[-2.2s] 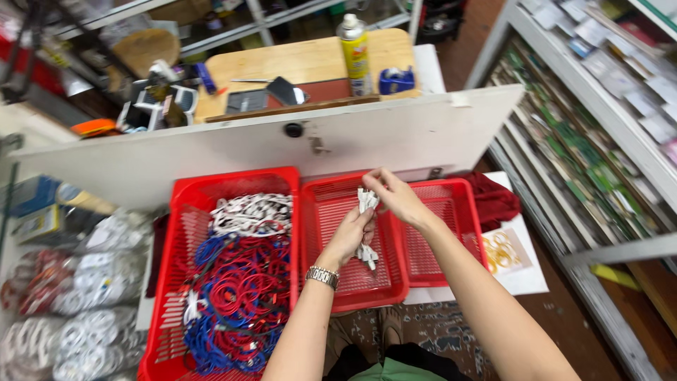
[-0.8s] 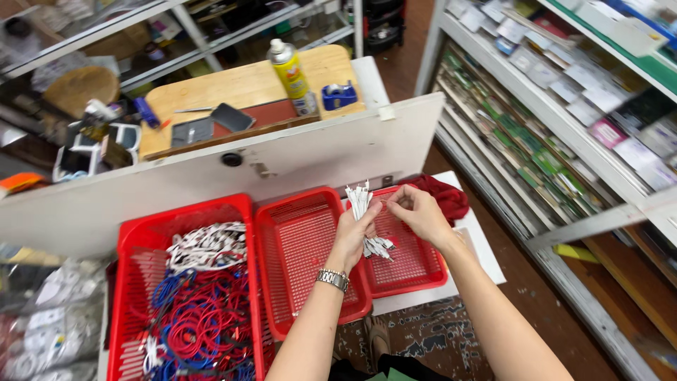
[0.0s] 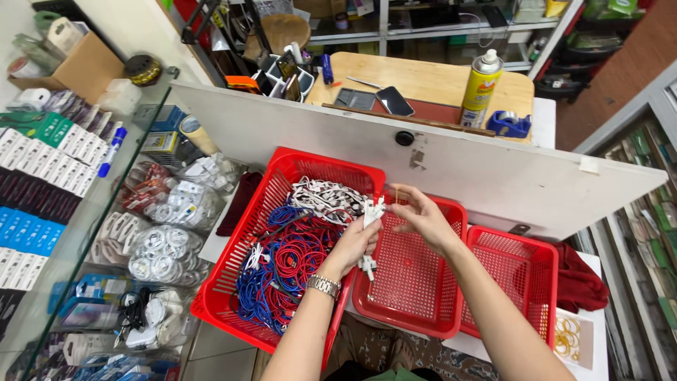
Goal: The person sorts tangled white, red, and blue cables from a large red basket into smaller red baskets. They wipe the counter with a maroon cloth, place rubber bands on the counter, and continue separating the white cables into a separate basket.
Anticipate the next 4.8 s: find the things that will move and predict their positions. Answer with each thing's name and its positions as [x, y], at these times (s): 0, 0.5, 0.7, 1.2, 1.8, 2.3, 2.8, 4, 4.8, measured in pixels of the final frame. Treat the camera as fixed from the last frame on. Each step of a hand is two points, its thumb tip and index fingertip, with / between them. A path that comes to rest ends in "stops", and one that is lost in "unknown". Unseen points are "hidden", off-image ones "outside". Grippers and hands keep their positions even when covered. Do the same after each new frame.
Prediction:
bundle of short white cables: [369, 233] [341, 240] [336, 240] [340, 237] [349, 216] [370, 217] [396, 275] [390, 293] [390, 293]
yellow rubber band: [396, 196] [357, 218] [349, 218] hidden hidden hidden hidden hidden hidden
left hand: [380, 223]/[382, 228] [346, 219]/[351, 225] [333, 217]/[341, 224] [343, 222]/[350, 228] [353, 215]/[362, 217] [371, 204]/[381, 207] [381, 257]/[377, 257] [359, 225]/[364, 221] [299, 198]/[311, 200]
right hand: [398, 207]/[394, 188] [363, 220]/[364, 209] [356, 225]/[367, 224] [349, 224]/[361, 238] [379, 204]/[367, 184] [384, 215]/[390, 188] [415, 302]/[406, 289] [383, 226]/[383, 220] [322, 200]/[327, 190]

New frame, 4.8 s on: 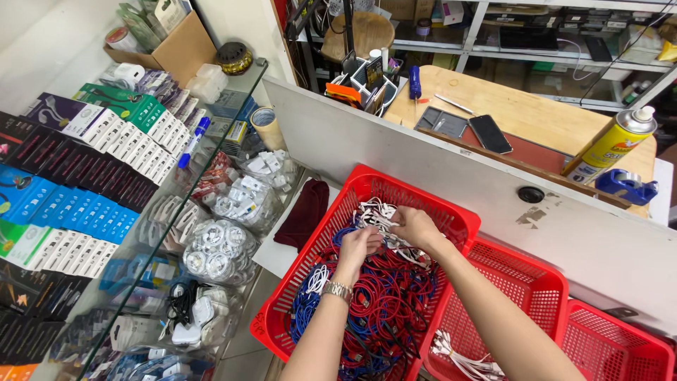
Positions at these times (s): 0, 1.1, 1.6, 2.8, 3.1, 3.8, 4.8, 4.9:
second bundle of short white cables: hidden [355, 251] [379, 231] [351, 258] [349, 256] [370, 261] [391, 246] [398, 247]
left hand: [369, 227]/[380, 230] [349, 235]/[359, 233] [369, 223]/[382, 214] [334, 234]/[344, 239] [335, 234]/[346, 240] [364, 237]/[372, 236] [380, 219]/[397, 218] [388, 228]/[401, 228]
right hand: [391, 231]/[397, 221] [389, 234]/[396, 228] [396, 227]/[396, 231] [398, 233]/[398, 230] [388, 240]/[397, 233] [431, 199]/[433, 211] [413, 251]/[418, 242] [410, 241]/[415, 233]

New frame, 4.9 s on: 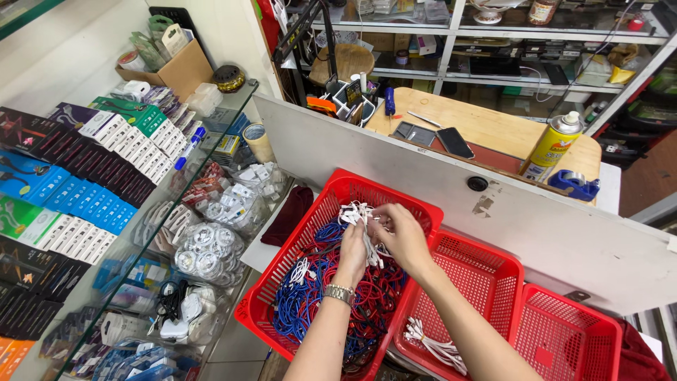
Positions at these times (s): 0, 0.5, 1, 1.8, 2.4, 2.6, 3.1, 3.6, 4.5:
second bundle of short white cables: [366, 235] [369, 238] [369, 237] [352, 232] [333, 237] [330, 241] [351, 239] [372, 240] [358, 239]
left hand: [359, 221]/[371, 222] [358, 219]/[365, 217] [366, 224]/[378, 225] [349, 218]/[359, 220] [330, 219]/[341, 222] [326, 225]/[336, 226] [342, 221]/[350, 219] [363, 226]/[371, 229] [348, 222]/[361, 223]
right hand: [372, 224]/[377, 219] [376, 236]/[379, 230] [374, 225]/[374, 221] [355, 230]/[352, 221] [367, 235]/[379, 232] [364, 229]/[371, 230] [366, 206]/[368, 213] [385, 229]/[387, 228] [379, 236]/[383, 236]

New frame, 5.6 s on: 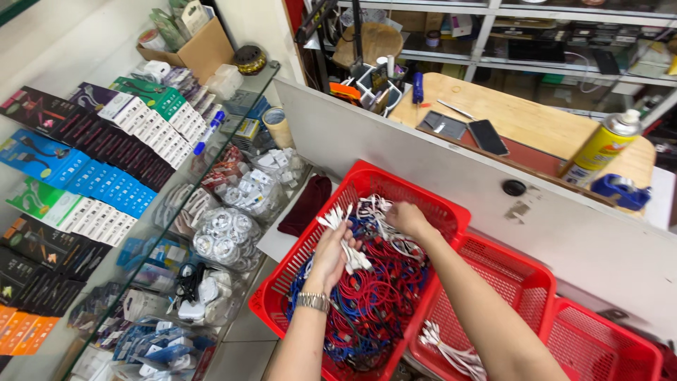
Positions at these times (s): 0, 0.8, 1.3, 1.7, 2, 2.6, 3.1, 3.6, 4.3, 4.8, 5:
second bundle of short white cables: [345, 243] [354, 246] [383, 241] [387, 240] [374, 242] [377, 250] [379, 243] [380, 244] [349, 243] [340, 241] [347, 243]
left hand: [342, 224]/[350, 227] [349, 229]/[354, 228] [381, 221]/[388, 223] [394, 231]/[398, 232] [379, 226]/[382, 231] [384, 240]/[389, 239] [372, 226]/[383, 226] [371, 225]/[380, 226] [334, 228]/[342, 228] [329, 223]/[335, 225] [335, 224]/[341, 227]
right hand: [386, 213]/[389, 211] [392, 189]/[390, 192] [395, 235]/[392, 239] [400, 234]/[399, 237] [457, 221]/[453, 223] [408, 233]/[403, 230] [398, 240]/[397, 246] [391, 241]/[388, 243] [388, 219]/[390, 215] [390, 220]/[396, 220] [398, 209]/[403, 212]

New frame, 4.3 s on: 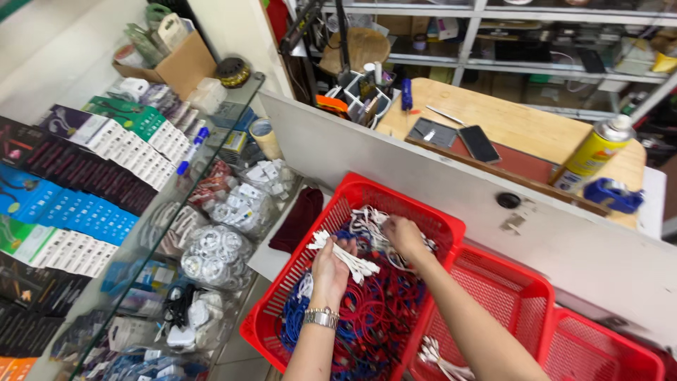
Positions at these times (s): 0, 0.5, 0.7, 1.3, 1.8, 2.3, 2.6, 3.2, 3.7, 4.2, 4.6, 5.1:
second bundle of short white cables: [344, 255] [335, 254] [342, 255] [370, 263] [365, 265] [374, 269] [345, 265] [347, 266] [352, 250] [373, 259] [370, 260] [332, 260]
left hand: [328, 240]/[336, 239] [322, 235]/[329, 237] [328, 235]/[335, 238] [356, 238]/[366, 241] [358, 242]/[367, 244] [378, 251]/[383, 259] [338, 241]/[346, 246] [340, 243]/[346, 247] [344, 232]/[359, 233] [369, 248]/[377, 244] [364, 242]/[376, 247] [316, 238]/[328, 243]
right hand: [383, 227]/[385, 223] [385, 227]/[390, 227] [392, 217]/[398, 219] [384, 233]/[377, 229] [379, 283]/[381, 285] [367, 251]/[358, 233] [386, 226]/[389, 218] [374, 225]/[373, 223] [374, 228]/[371, 206] [381, 256]/[387, 240] [381, 272]/[384, 269] [394, 251]/[394, 250]

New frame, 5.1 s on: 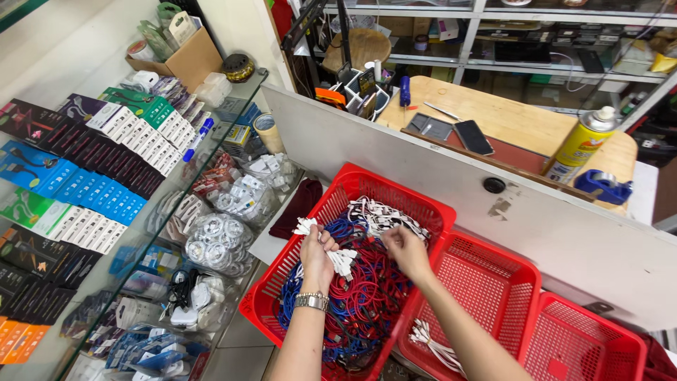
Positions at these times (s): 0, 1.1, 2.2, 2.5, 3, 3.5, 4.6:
second bundle of short white cables: [326, 247] [363, 239] [333, 237] [330, 239] [347, 235] [371, 243] [474, 297]
left hand: [311, 225]/[323, 231] [343, 217]/[368, 219] [321, 215]/[327, 219] [320, 215]/[328, 223] [331, 209]/[346, 215] [368, 228]/[373, 229] [491, 288]/[493, 296]
right hand: [386, 240]/[386, 239] [370, 249]/[355, 224] [378, 242]/[376, 238] [370, 225]/[378, 215] [361, 213]/[356, 214] [375, 250]/[375, 249] [478, 266]/[483, 270]

